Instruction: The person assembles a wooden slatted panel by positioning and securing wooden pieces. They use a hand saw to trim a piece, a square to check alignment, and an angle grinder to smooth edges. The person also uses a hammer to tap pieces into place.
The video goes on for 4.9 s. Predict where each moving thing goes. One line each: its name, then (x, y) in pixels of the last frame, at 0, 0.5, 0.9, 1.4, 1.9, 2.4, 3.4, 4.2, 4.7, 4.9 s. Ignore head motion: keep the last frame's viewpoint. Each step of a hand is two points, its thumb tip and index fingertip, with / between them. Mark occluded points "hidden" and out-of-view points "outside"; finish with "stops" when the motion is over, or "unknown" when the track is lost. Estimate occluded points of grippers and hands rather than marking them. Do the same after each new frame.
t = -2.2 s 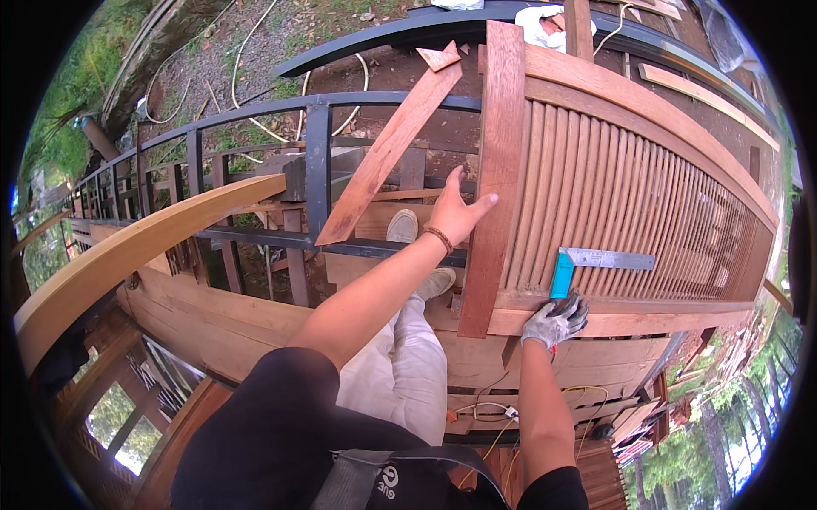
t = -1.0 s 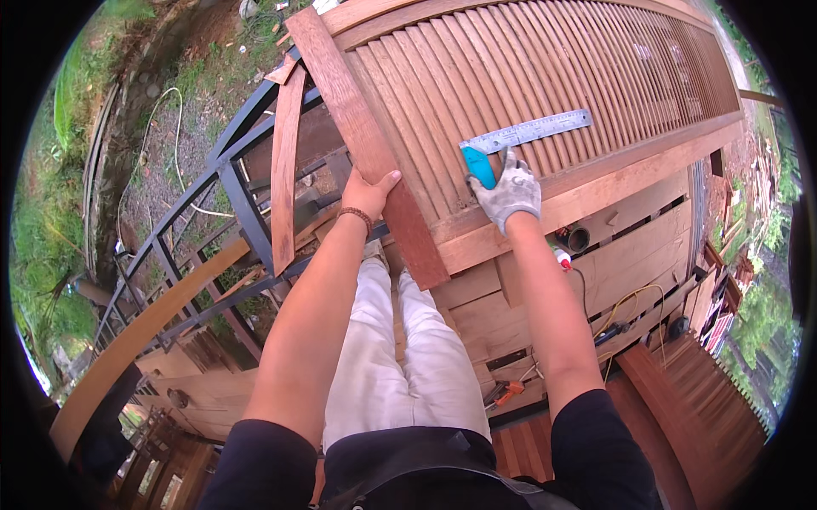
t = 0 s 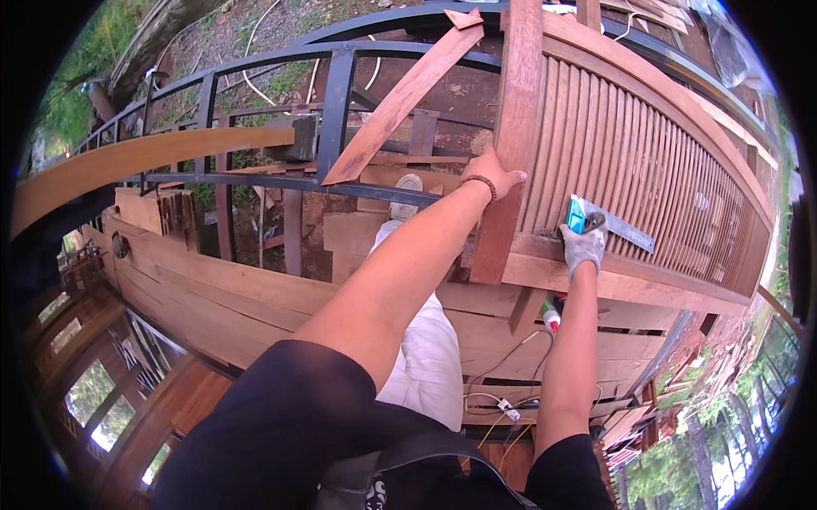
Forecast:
steel try square with turquoise handle: (604, 221) (602, 260) (598, 259) (606, 234) (541, 183) (531, 183) (531, 182) (542, 176) (534, 166) (540, 164)
straight reddish wooden plank: (514, 138) (521, 140) (520, 142) (514, 143) (505, 136) (499, 135) (491, 135) (508, 132) stops
left hand: (522, 178)/(488, 150) (469, 269)/(470, 260) (473, 286)/(475, 274) (471, 288)/(476, 272) (462, 289)/(467, 271) (454, 288)/(461, 270) (449, 290)/(457, 269) (524, 198)/(542, 182) (524, 205)/(524, 202) (524, 204)/(526, 202)
right hand: (561, 228)/(598, 219) (572, 278)/(593, 261) (569, 282)/(597, 265) (572, 277)/(575, 264) (542, 245)/(536, 237) (531, 246)/(530, 236) (524, 245)/(528, 234) (518, 242)/(529, 230) (533, 245)/(535, 233) (531, 242)/(534, 232)

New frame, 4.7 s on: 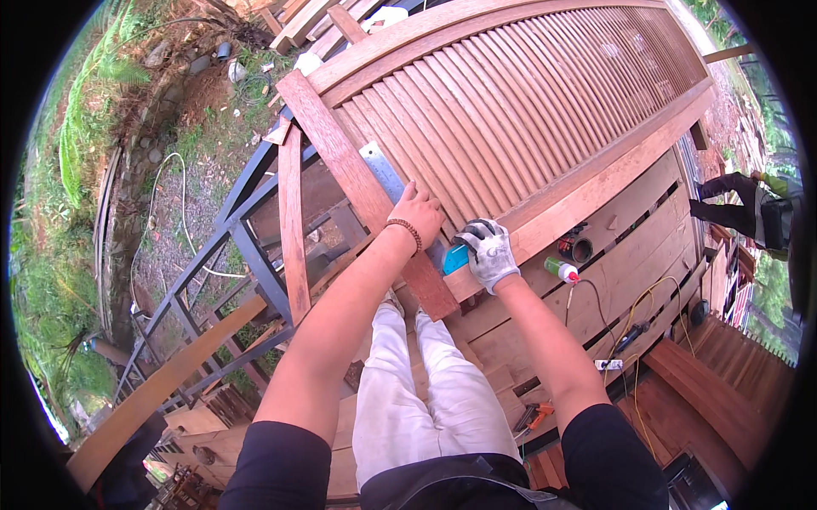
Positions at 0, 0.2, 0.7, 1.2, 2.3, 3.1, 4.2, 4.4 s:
left hand: (431, 226)/(433, 222) (431, 226)/(433, 221) (429, 224)/(437, 202) (433, 300)/(403, 243) stops
right hand: (468, 248)/(459, 239) (460, 249)/(457, 239) (448, 244)/(451, 237) (447, 248)/(447, 244) (450, 255)/(453, 246) (448, 256)/(452, 248) (447, 253)/(453, 244) (451, 249)/(457, 241)

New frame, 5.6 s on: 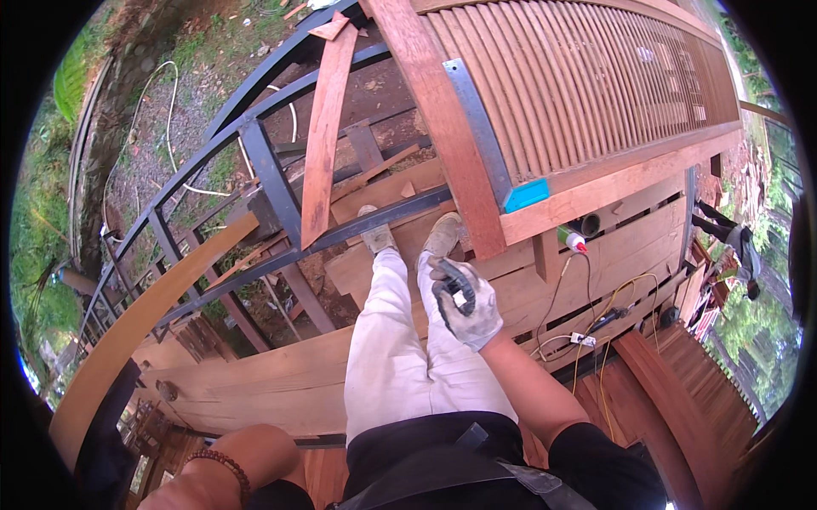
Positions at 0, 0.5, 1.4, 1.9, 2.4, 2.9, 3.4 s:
short dark pencil: hidden (429, 292) (426, 241) (429, 243) hidden hidden hidden
left hand: outside (403, 312)/(396, 305) (489, 171)/(502, 142) (485, 174)/(497, 144) (489, 179)/(491, 147) (497, 181)/(496, 149) (495, 178)/(498, 144)
right hand: (445, 290)/(444, 260) (418, 303)/(408, 285) (422, 245)/(418, 236) (425, 240)/(421, 236) (432, 240)/(423, 232) (458, 218)/(448, 209) (468, 200)/(455, 191)

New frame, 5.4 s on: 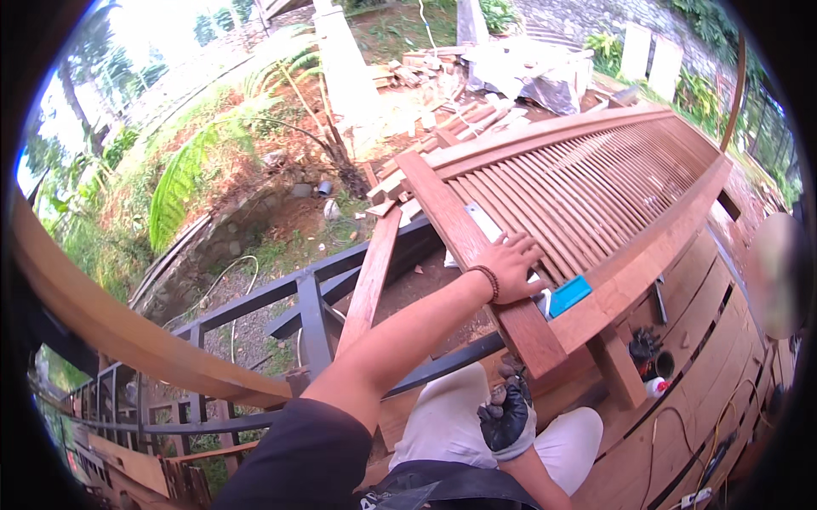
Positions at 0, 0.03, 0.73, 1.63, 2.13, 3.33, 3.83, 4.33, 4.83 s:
short dark pencil: (521, 375) (518, 371) (511, 383) (514, 368) (503, 361) (504, 381) (501, 388) (499, 402) (441, 360)
left hand: (541, 285)/(539, 251) (538, 284)/(535, 250) (534, 280)/(529, 249) (536, 281)/(532, 249) (531, 279)/(526, 246) (527, 277)/(526, 244) (525, 276)/(524, 245) (529, 280)/(527, 247) (532, 278)/(527, 249)
right hand: (512, 381)/(502, 371) (510, 379)/(500, 370) (504, 394)/(494, 385) (504, 375)/(496, 365) (498, 364)/(491, 352) (495, 400)/(480, 388) (495, 408)/(476, 401) (492, 416)/(471, 410) (442, 366)/(431, 362)

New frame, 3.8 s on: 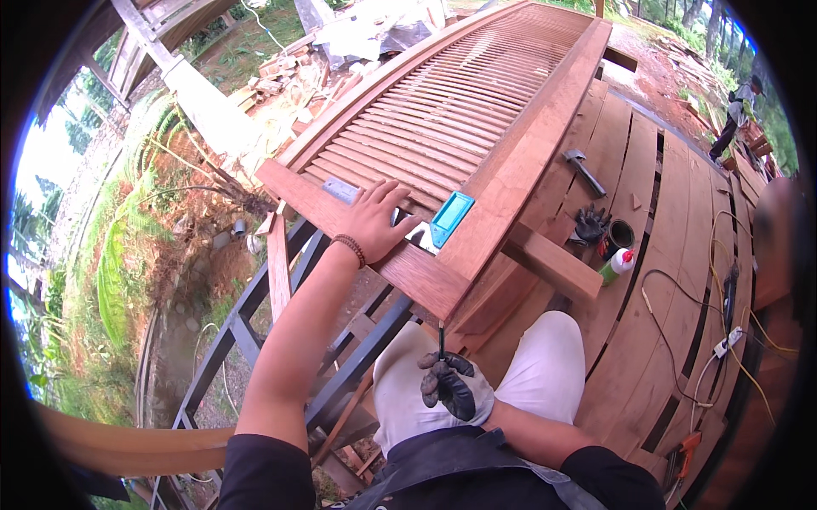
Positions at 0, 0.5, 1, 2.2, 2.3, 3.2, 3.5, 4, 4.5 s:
short dark pencil: (442, 342) (448, 356) (377, 337) (432, 252) (439, 240) (430, 233) (441, 237) (333, 227) (281, 233)
left hand: (414, 220)/(403, 190) (422, 222)/(408, 191) (424, 218)/(411, 192) (431, 216)/(411, 192) (424, 218)/(403, 192) (427, 241)/(412, 214) (430, 241)/(419, 217) (330, 235)/(334, 219) (275, 243)/(279, 245)
right hand: (444, 364)/(424, 364) (445, 373)/(428, 374) (379, 343)/(370, 343) (439, 336)/(428, 320) (440, 267)/(429, 252) (446, 240)/(437, 220) (451, 243)/(444, 224) (342, 234)/(341, 226) (323, 204)/(327, 180)

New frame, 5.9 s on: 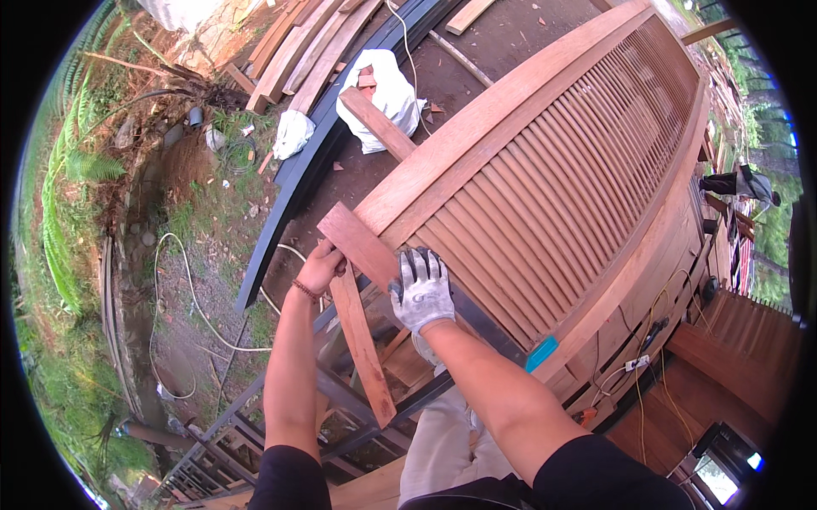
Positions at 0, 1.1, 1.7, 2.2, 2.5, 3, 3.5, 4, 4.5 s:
short dark pencil: (337, 265) hidden hidden (334, 261) (331, 253) (287, 246) (347, 338) (452, 399) (541, 422)
left hand: (346, 248)/(352, 244) (334, 244)/(340, 241) (331, 244)/(336, 242) (330, 247)/(334, 245) (323, 250)/(329, 248) (284, 257)/(290, 253) (338, 344)/(347, 341) (439, 405)/(440, 405) (522, 435)/(524, 433)
right hand: (394, 284)/(404, 253) (389, 286)/(400, 254) (390, 286)/(401, 255) (392, 286)/(403, 254) (395, 285)/(406, 254) (393, 284)/(405, 253) (383, 280)/(397, 245) (454, 417)/(451, 400) (539, 441)/(534, 431)

